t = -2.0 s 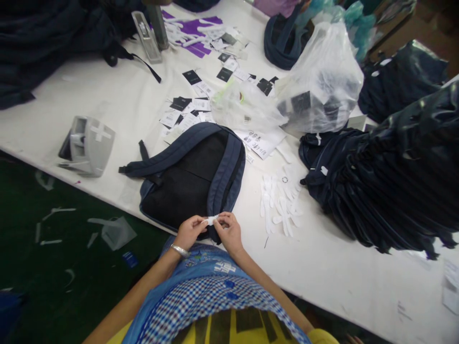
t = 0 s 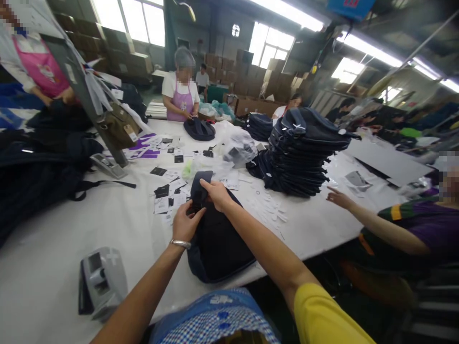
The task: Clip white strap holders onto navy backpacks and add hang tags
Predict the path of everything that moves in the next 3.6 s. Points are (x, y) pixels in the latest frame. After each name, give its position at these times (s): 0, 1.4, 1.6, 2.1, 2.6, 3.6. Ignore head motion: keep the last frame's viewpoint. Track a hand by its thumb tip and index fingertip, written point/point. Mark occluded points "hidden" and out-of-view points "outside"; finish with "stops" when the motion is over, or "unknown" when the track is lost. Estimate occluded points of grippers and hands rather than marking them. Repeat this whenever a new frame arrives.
left hand: (204, 208)/(197, 200) (201, 232)/(200, 225) (204, 235)/(203, 230) (206, 238)/(204, 237) unknown
right hand: (199, 179)/(198, 186) (194, 177)/(192, 183) (198, 177)/(195, 180) (201, 178)/(199, 181) (204, 180)/(201, 184) (203, 257)/(205, 249)

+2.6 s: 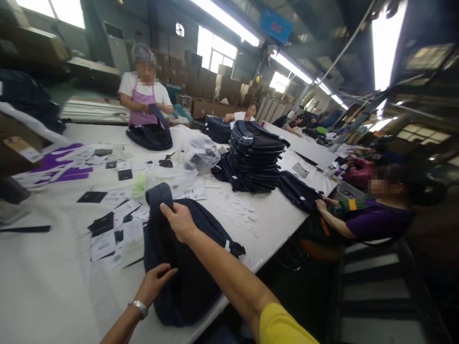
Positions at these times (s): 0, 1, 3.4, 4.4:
navy backpack: (188, 263) (194, 248) hidden (202, 247)
right hand: (162, 203)/(160, 208) (176, 294)/(178, 282) (221, 208)/(221, 208) (191, 292)/(190, 289)

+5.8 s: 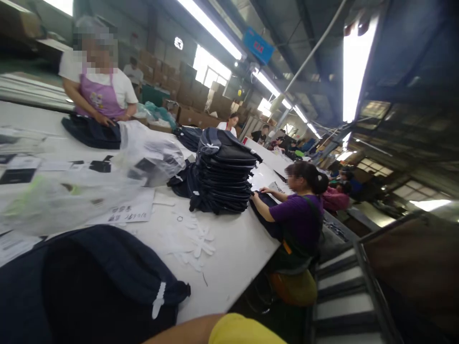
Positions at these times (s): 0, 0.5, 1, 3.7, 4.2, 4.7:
navy backpack: hidden hidden (88, 327) (93, 314) stops
black and white hang tag set: hidden hidden hidden hidden (224, 226) (262, 208)

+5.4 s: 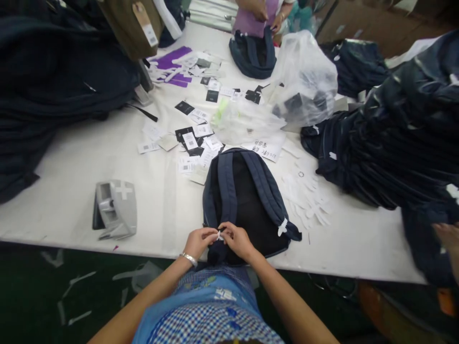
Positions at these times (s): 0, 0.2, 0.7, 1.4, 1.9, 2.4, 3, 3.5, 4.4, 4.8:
navy backpack: (244, 204) (244, 204) (244, 204) (244, 204) (244, 204) (244, 204) (244, 204) (244, 204) (245, 212) (257, 213)
left hand: (218, 234)/(219, 234) (219, 235)/(218, 236) (217, 237)/(214, 241) (214, 237)/(214, 236) (218, 237)/(218, 235) (219, 240)/(217, 236) (220, 241)/(217, 235) (217, 238)/(214, 238) (207, 182)/(208, 179) (234, 191)/(240, 182)
right hand: (222, 234)/(219, 230) (223, 235)/(220, 231) (223, 240)/(221, 242) (221, 241)/(218, 240) (227, 238)/(226, 236) (222, 242)/(226, 235) (222, 244)/(223, 234) (227, 231)/(228, 240) (234, 225)/(239, 211) (242, 233)/(241, 222)

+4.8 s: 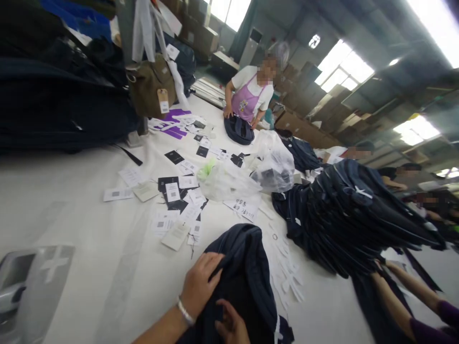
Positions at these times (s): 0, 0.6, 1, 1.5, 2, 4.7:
navy backpack: (237, 291) (232, 272) (215, 262) stops
black and white hang tag set: (173, 193) (173, 193) (173, 193) (170, 182) (203, 187) hidden
left hand: (217, 264)/(223, 252) (211, 267)/(222, 252) (158, 187)/(162, 182) (177, 169)/(176, 171) (214, 157)/(208, 160) unknown
right hand: (217, 326)/(215, 303) (239, 227)/(224, 225) (219, 215)/(209, 211) (208, 195)/(203, 188) (205, 188)/(202, 175) outside

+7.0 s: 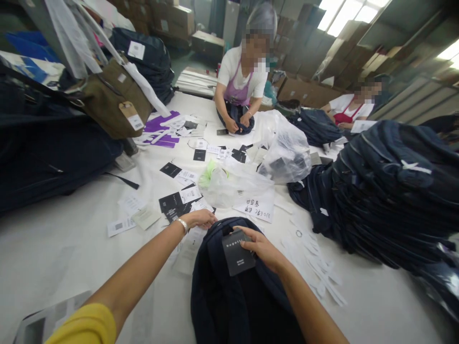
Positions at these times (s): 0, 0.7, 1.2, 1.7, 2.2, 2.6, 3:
navy backpack: (240, 291) (229, 279) (226, 280) (228, 279) (225, 268) stops
black and white hang tag set: (238, 251) (230, 249) (229, 251) (227, 247) (225, 237) (215, 216) (203, 216)
left hand: (219, 223)/(219, 224) (223, 228)/(229, 226) (220, 233)/(228, 230) (216, 226)/(218, 225) (193, 209)/(190, 212) (194, 214)/(200, 208) (202, 226)/(205, 207)
right hand: (241, 245)/(233, 228) (234, 239)/(228, 222) (233, 243)/(223, 227) (229, 240)/(221, 225) (227, 228)/(226, 222) (222, 223)/(216, 218) (212, 216)/(207, 214)

